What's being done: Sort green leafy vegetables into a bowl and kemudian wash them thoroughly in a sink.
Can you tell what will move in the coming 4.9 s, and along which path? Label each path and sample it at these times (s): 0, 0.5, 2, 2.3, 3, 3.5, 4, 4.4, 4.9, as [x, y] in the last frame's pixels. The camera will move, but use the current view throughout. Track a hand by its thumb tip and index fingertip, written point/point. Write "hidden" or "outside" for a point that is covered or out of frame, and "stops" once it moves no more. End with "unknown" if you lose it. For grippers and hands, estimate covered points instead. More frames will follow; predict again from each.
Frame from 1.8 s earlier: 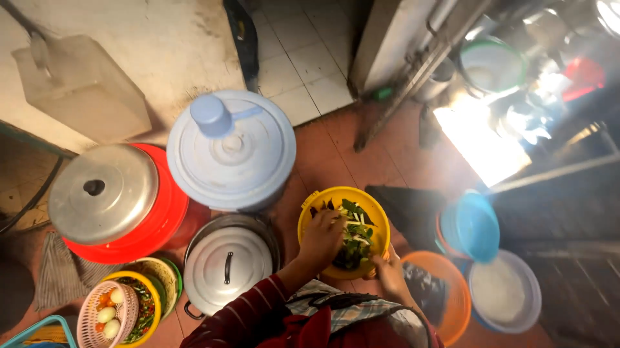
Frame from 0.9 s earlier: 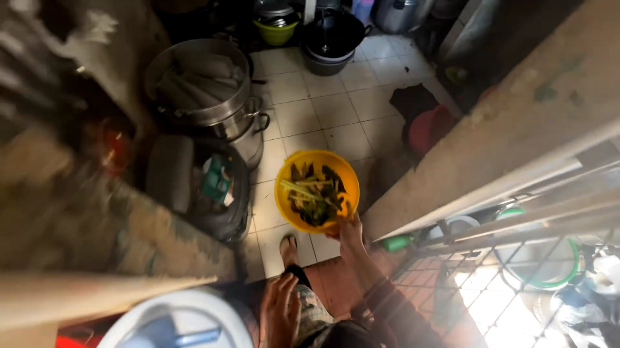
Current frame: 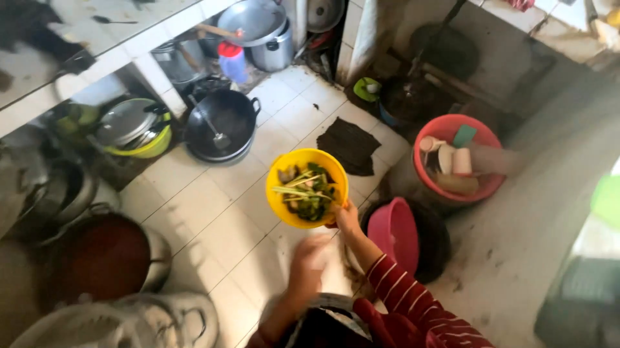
yellow plastic bowl: [307, 189] [327, 115] outside outside outside outside stops
bunch of green leaves and stalks: [306, 191] [327, 116] outside outside outside outside stops
left hand: [326, 259]/[328, 241] [295, 121]/[288, 118] outside outside outside outside outside outside outside
right hand: [332, 206]/[332, 199] [355, 115]/[354, 113] outside outside outside outside outside stops

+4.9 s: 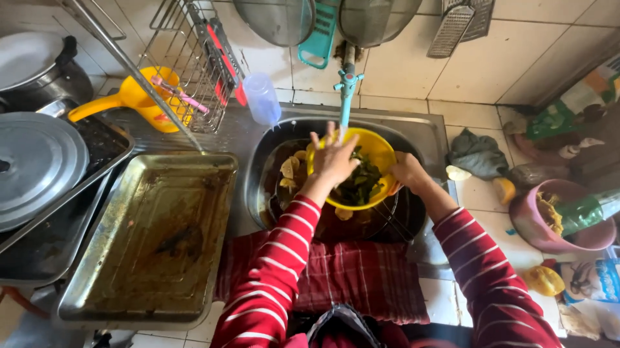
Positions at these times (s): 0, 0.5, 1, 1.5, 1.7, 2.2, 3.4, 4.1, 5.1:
yellow plastic bowl: [353, 168] [338, 157] [328, 162] [335, 166] [329, 167] [333, 168] [326, 164] [329, 165] [319, 158]
bunch of green leaves and stalks: [357, 180] [327, 165] [327, 172] [329, 175] [329, 174] [326, 178] [321, 170] [325, 174] [309, 156]
left hand: [357, 162]/[355, 132] [321, 185]/[314, 162] [315, 189]/[306, 167] [320, 194]/[308, 174] [317, 194]/[303, 172] [322, 194]/[304, 168] [314, 194]/[296, 169] [315, 193]/[299, 169] [311, 188]/[281, 162]
right hand: [388, 169]/[383, 163] [334, 174]/[331, 144] [338, 165]/[311, 165] [330, 179]/[321, 156] [327, 170]/[317, 143] [319, 178]/[319, 151] [326, 164]/[319, 142] [334, 165]/[319, 149] [310, 157]/[327, 141]

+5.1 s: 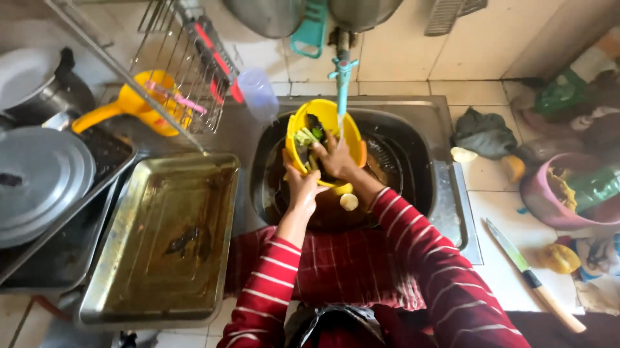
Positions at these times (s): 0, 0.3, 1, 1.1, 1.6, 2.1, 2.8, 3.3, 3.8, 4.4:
yellow plastic bowl: [324, 144] [318, 131] [310, 112] [312, 112] [349, 132] [349, 128] [352, 135] [357, 133] stops
bunch of green leaves and stalks: [314, 143] [307, 131] [303, 120] [302, 118] [347, 140] [354, 132] [356, 145] [365, 146] stops
left hand: [318, 175]/[286, 151] [316, 163]/[281, 134] [309, 151]/[281, 111] [310, 149]/[273, 113] [329, 148]/[321, 139] [349, 132]/[332, 115] [364, 137]/[345, 127] [362, 124]/[362, 129] [363, 122]/[360, 118] [361, 109]/[366, 114]
right hand: [314, 145]/[330, 128] [307, 131]/[320, 121] [300, 114]/[301, 105] [305, 112]/[310, 98] [342, 121]/[350, 125] [389, 122]/[388, 109] [391, 130]/[391, 122] [398, 131]/[397, 122] stops

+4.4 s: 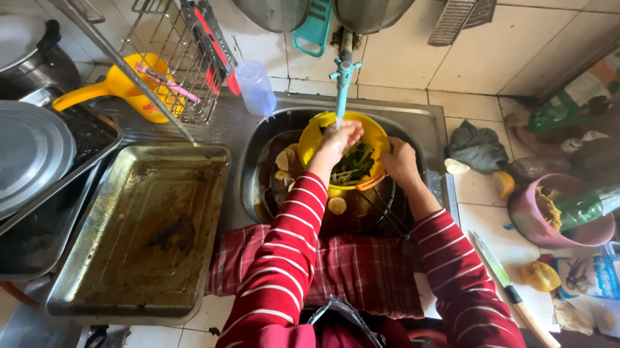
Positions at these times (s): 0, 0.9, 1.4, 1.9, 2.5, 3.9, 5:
yellow plastic bowl: [344, 150] [333, 151] [330, 156] [332, 159] [326, 155] [320, 156] [321, 158]
bunch of green leaves and stalks: [351, 164] [320, 160] [319, 164] [325, 168] [315, 162] stops
left hand: [351, 121]/[356, 126] [302, 158]/[310, 155] [295, 160]/[296, 156] [297, 164]/[295, 158] [293, 163]/[292, 157] [290, 163]/[284, 159] [290, 165]/[286, 160]
right hand: [385, 150]/[384, 140] [315, 175]/[316, 142] [320, 172]/[305, 146] [319, 161]/[319, 146] [311, 173]/[303, 146] [328, 145]/[312, 135] [335, 144]/[332, 143]

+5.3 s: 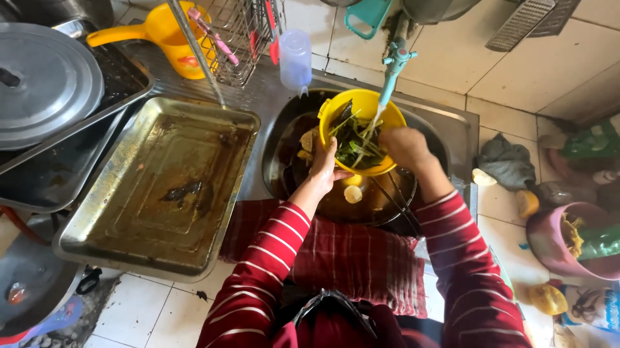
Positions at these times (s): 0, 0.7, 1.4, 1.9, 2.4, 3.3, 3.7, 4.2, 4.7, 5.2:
yellow plastic bowl: [363, 132] [365, 139] [378, 144] [361, 134] [352, 121] [355, 111] [382, 132] [377, 135] [377, 135] [369, 134]
bunch of green leaves and stalks: [356, 141] [355, 146] [366, 152] [349, 143] [334, 119] [332, 113] [379, 128] [368, 146] [368, 129] [364, 144]
left hand: [334, 138]/[324, 133] [336, 143]/[328, 136] [347, 147]/[341, 137] [339, 144]/[318, 133] [337, 133]/[311, 114] [330, 125]/[306, 109] [351, 139]/[347, 134] [348, 139]/[342, 132] [347, 143]/[339, 135] [340, 140]/[329, 133]
right hand: [389, 143]/[388, 143] [366, 128]/[370, 129] [360, 126]/[369, 127] [353, 131]/[370, 127] [330, 117]/[346, 108] [320, 129]/[344, 95] [372, 134]/[387, 109] [374, 124]/[365, 118] [362, 135]/[361, 123] [366, 133]/[366, 114]

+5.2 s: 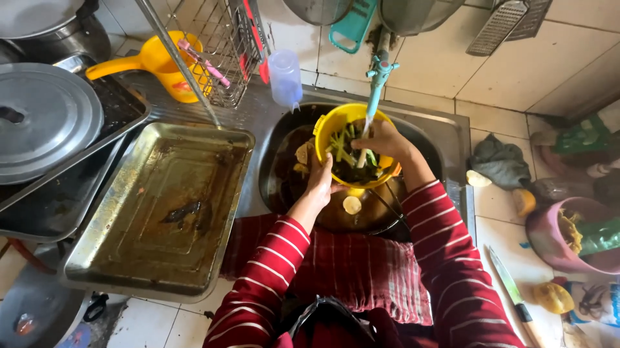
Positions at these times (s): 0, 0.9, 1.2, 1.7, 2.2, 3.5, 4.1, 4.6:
yellow plastic bowl: [357, 145] [363, 136] [367, 131] [373, 141] [375, 143] [323, 128] [320, 118] [438, 166]
bunch of green leaves and stalks: [354, 155] [359, 144] [362, 137] [380, 151] [380, 153] [317, 125] [377, 152] [437, 178]
left hand: [330, 153]/[319, 146] [328, 135]/[318, 129] [391, 161]/[382, 132] [369, 127]/[378, 113] [382, 139]/[377, 132] [310, 155]/[282, 124] [313, 150]/[285, 120] [405, 189]/[407, 184]
right hand: [354, 145]/[353, 126] [392, 143]/[389, 140] [401, 143]/[399, 146] [407, 153]/[403, 157] [409, 155]/[405, 157] [317, 127]/[327, 110] [300, 126]/[313, 110] [501, 167]/[501, 159]

